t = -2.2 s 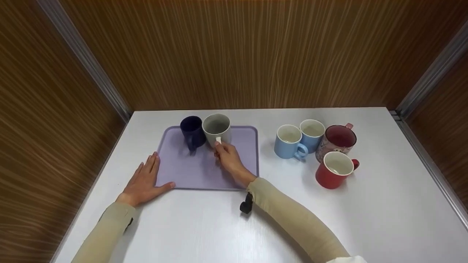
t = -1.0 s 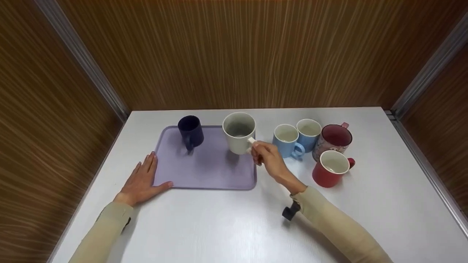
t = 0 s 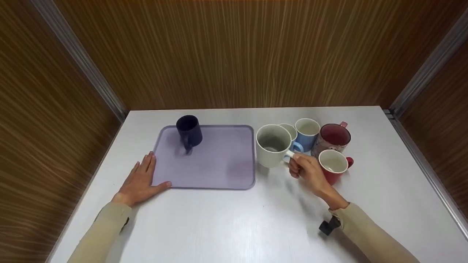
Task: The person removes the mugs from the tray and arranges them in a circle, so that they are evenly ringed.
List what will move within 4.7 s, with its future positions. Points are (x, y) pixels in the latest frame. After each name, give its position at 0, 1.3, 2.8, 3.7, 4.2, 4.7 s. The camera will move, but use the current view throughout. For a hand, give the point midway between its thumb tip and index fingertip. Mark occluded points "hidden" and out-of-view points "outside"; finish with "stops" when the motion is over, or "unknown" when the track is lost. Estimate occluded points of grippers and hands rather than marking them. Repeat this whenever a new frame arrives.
large white mug: (273, 145) (281, 160) (285, 159) stops
right hand: (298, 161) (302, 171) (308, 153) (301, 143) (237, 131) (205, 140)

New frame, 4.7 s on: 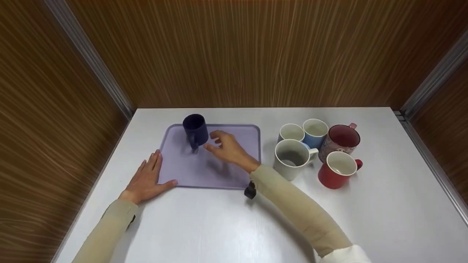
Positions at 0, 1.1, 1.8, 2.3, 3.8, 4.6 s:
navy blue mug: (195, 130) (196, 132) (199, 135) (212, 141) (296, 177) (314, 184)
right hand: (211, 139) (201, 144) (209, 145) (230, 151) (327, 186) (342, 195)

